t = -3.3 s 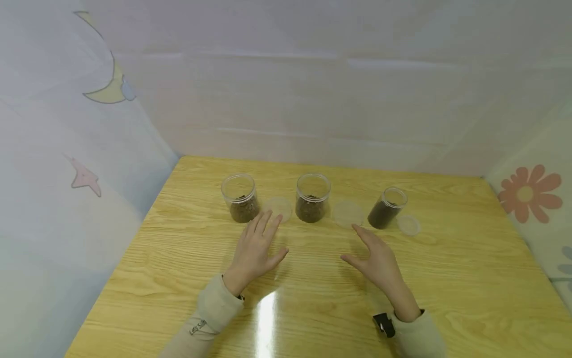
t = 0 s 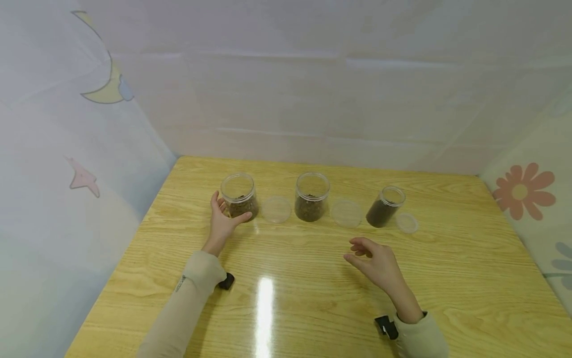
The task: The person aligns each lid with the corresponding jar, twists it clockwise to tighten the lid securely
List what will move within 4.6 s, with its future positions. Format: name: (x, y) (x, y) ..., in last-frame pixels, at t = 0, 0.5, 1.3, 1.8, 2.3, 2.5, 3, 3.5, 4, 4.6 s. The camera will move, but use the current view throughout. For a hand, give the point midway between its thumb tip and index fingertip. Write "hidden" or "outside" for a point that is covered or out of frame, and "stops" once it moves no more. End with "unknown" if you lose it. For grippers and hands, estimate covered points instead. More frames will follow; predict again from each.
right hand: (354, 251) (352, 251) (344, 248) (319, 239) (293, 230) (288, 226) (278, 220) (272, 213) stops

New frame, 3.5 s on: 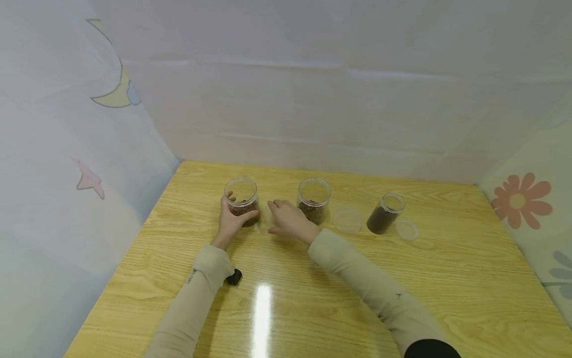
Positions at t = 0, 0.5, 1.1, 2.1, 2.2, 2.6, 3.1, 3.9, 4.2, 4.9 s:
wide clear jar with dark contents: (242, 203) (243, 202) (242, 203) (243, 203) (242, 203) (243, 205) (242, 206) (242, 212) (243, 213) (247, 218)
large clear plastic lid: (273, 216) hidden hidden (270, 221) (271, 221) (272, 223) (274, 227) (277, 230) (278, 232) (281, 237)
left hand: (248, 201) (248, 201) (248, 200) (248, 201) (248, 202) (248, 204) (248, 206) (248, 212) (249, 214) (251, 219)
right hand: (274, 218) (273, 215) (271, 215) (270, 219) (271, 220) (271, 222) (272, 226) (274, 232) (275, 232) (277, 236)

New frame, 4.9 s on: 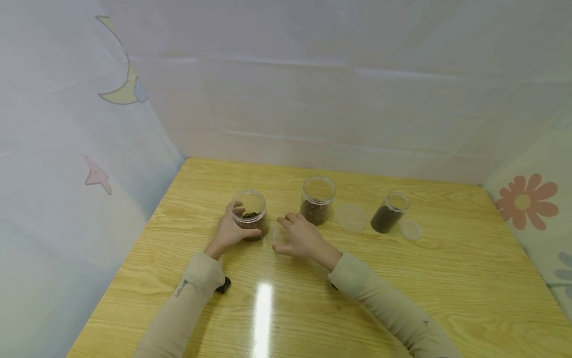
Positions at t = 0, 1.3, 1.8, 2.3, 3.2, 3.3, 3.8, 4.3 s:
wide clear jar with dark contents: (251, 216) (256, 222) (259, 225) (261, 228) (267, 233) (267, 233) (272, 235) (277, 237)
large clear plastic lid: (286, 235) (297, 238) (302, 239) (306, 241) (314, 242) (314, 242) (318, 244) (323, 243)
left hand: (256, 216) (262, 224) (264, 228) (267, 230) (272, 236) (273, 236) (277, 237) (283, 239)
right hand: (281, 234) (293, 237) (297, 237) (301, 239) (308, 240) (309, 241) (312, 242) (318, 242)

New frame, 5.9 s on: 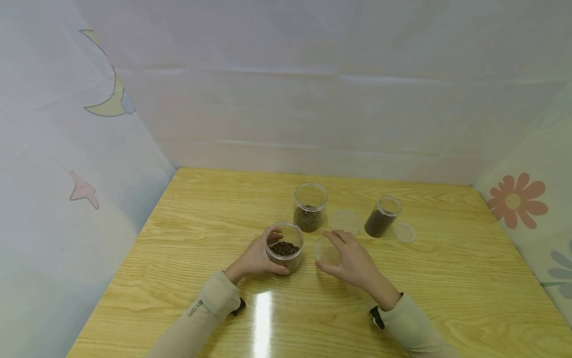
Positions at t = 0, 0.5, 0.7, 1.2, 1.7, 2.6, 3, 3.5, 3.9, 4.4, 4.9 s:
wide clear jar with dark contents: (285, 249) (289, 249) (290, 249) (293, 251) (295, 251) (299, 251) (299, 251) (299, 252) (300, 253) stops
large clear plastic lid: (330, 251) (335, 249) (337, 250) (340, 249) (342, 250) (339, 251) (338, 251) (335, 253) (332, 254) (325, 252) (320, 253)
right hand: (326, 248) (331, 247) (333, 247) (336, 247) (337, 247) (335, 249) (334, 250) (331, 251) (326, 253) (318, 251) (314, 252)

